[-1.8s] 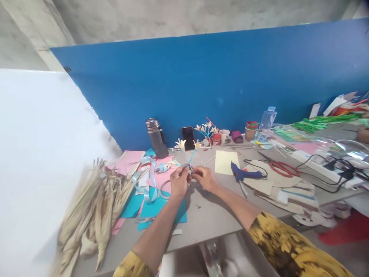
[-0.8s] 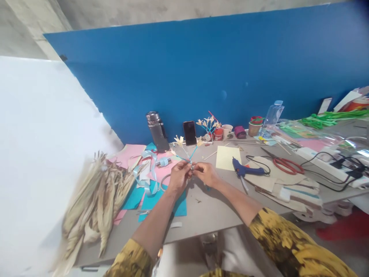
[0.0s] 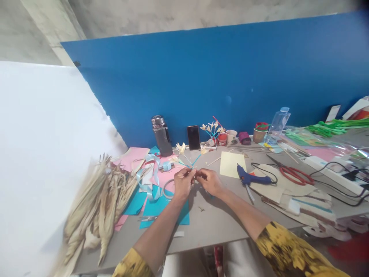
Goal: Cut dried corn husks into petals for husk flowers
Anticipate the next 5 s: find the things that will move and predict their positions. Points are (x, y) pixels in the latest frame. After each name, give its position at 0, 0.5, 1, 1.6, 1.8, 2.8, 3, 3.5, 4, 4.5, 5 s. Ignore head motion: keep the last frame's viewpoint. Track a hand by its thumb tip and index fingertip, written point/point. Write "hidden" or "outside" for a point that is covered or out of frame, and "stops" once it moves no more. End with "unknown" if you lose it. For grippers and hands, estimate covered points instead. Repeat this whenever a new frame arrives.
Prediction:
corn husk flower sprig with blue stems: (190, 162) (197, 165) (198, 166) (207, 157) (204, 157) (207, 145) (206, 142) (202, 147) (201, 151) stops
left hand: (197, 169)/(194, 174) (199, 173)/(198, 180) (200, 174)/(202, 175) (202, 178)/(204, 180) (202, 176)/(202, 178) (200, 171)/(200, 171) (204, 165)/(203, 164) (203, 166)/(202, 165) (203, 164)/(202, 165) (205, 167)/(205, 169) (205, 165)/(205, 164)
right hand: (198, 177)/(196, 180) (198, 172)/(198, 172) (198, 172)/(200, 173) (204, 164)/(206, 168) (199, 169)/(201, 171) (210, 155)/(209, 158) (206, 152)/(205, 154) (203, 159)/(202, 160) (202, 160)/(201, 162) (206, 156)/(206, 161) (204, 158)/(206, 163)

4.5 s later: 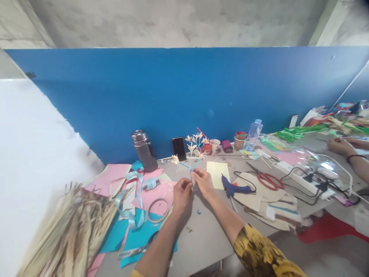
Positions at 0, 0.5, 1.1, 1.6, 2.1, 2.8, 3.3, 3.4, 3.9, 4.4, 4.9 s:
corn husk flower sprig with blue stems: (190, 166) (188, 167) (187, 169) (186, 170) (187, 170) (183, 168) (179, 166) (184, 163) (188, 160) (185, 162) (178, 168)
left hand: (192, 184)/(192, 185) (191, 182)/(192, 181) (191, 183)/(190, 185) (190, 182)/(190, 185) (191, 182)/(191, 185) (188, 179)/(187, 182) (185, 178)/(184, 178) (185, 179)/(184, 177) (187, 184)/(188, 181) (187, 179)/(185, 179) (184, 178)/(183, 179)
right hand: (192, 173)/(192, 177) (190, 174)/(193, 180) (189, 177)/(192, 183) (189, 175)/(192, 182) (190, 174)/(191, 181) (189, 176)/(188, 178) (187, 181)/(186, 183) (188, 178)/(188, 180) (191, 175)/(190, 177) (189, 177)/(188, 180) (186, 182)/(186, 185)

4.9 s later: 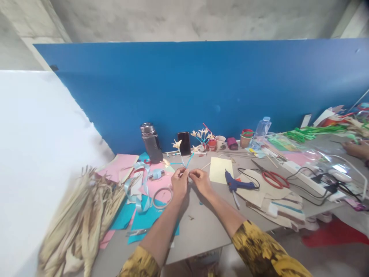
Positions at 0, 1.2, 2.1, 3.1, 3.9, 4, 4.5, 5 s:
corn husk flower sprig with blue stems: (183, 160) (190, 162) (184, 162) (189, 156) (189, 153) (190, 152) (188, 154) (185, 155)
left hand: (188, 170)/(187, 171) (193, 172)/(193, 177) (189, 170)/(188, 171) unknown

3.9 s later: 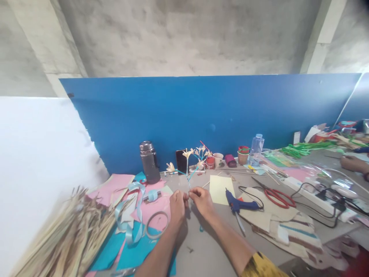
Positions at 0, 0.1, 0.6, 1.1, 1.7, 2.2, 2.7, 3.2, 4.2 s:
corn husk flower sprig with blue stems: (187, 170) (189, 169) (187, 172) (184, 172) (185, 174) (184, 174) (185, 172) (196, 174) (196, 176)
left hand: (183, 194)/(186, 201) (185, 194)/(188, 202) (187, 190)/(187, 191) (188, 191)/(188, 192) (188, 191)/(188, 192) (188, 191)/(188, 194) (187, 191)/(188, 193) (191, 194)/(192, 197) (193, 196)/(192, 195)

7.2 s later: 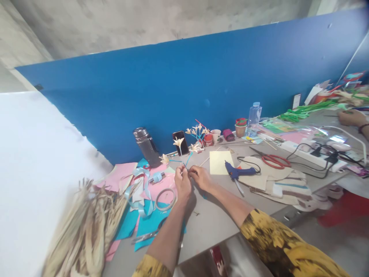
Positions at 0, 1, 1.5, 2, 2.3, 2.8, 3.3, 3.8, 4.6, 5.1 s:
corn husk flower sprig with blue stems: (182, 156) (191, 163) (183, 156) (181, 142) (191, 120) (191, 128) (193, 126) (205, 124) (194, 120) (197, 131)
left hand: (186, 168)/(186, 169) (192, 172)/(189, 168) (189, 167)/(188, 169) (184, 154)/(184, 155) (194, 133)/(193, 135) (195, 137)/(193, 136) (190, 134)/(190, 134) (197, 130)/(198, 130) (198, 128)/(198, 130) (200, 142)/(201, 142)
right hand: (190, 174)/(188, 177) (194, 172)/(191, 171) (193, 172)/(190, 171) (192, 174)/(190, 175) (193, 175)/(191, 176) (195, 171)/(190, 172) (186, 190)/(184, 189) (188, 197)/(183, 194) (188, 203)/(184, 199) (191, 184)/(190, 190)

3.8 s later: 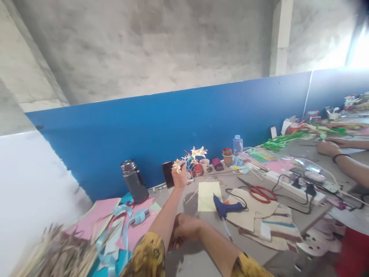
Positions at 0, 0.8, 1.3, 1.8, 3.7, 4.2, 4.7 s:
corn husk flower sprig with blue stems: (190, 160) (179, 156) (186, 163) (185, 165) hidden (186, 166) (186, 166)
left hand: (185, 164)/(186, 163) (185, 162)/(186, 163) (190, 174)/(191, 173) (192, 174)/(189, 172) unknown
right hand: (171, 246)/(166, 241) (170, 254)/(166, 248) (173, 229)/(172, 235) (170, 217)/(173, 224) (169, 216)/(173, 225) (169, 218)/(176, 227) (177, 201)/(179, 210)

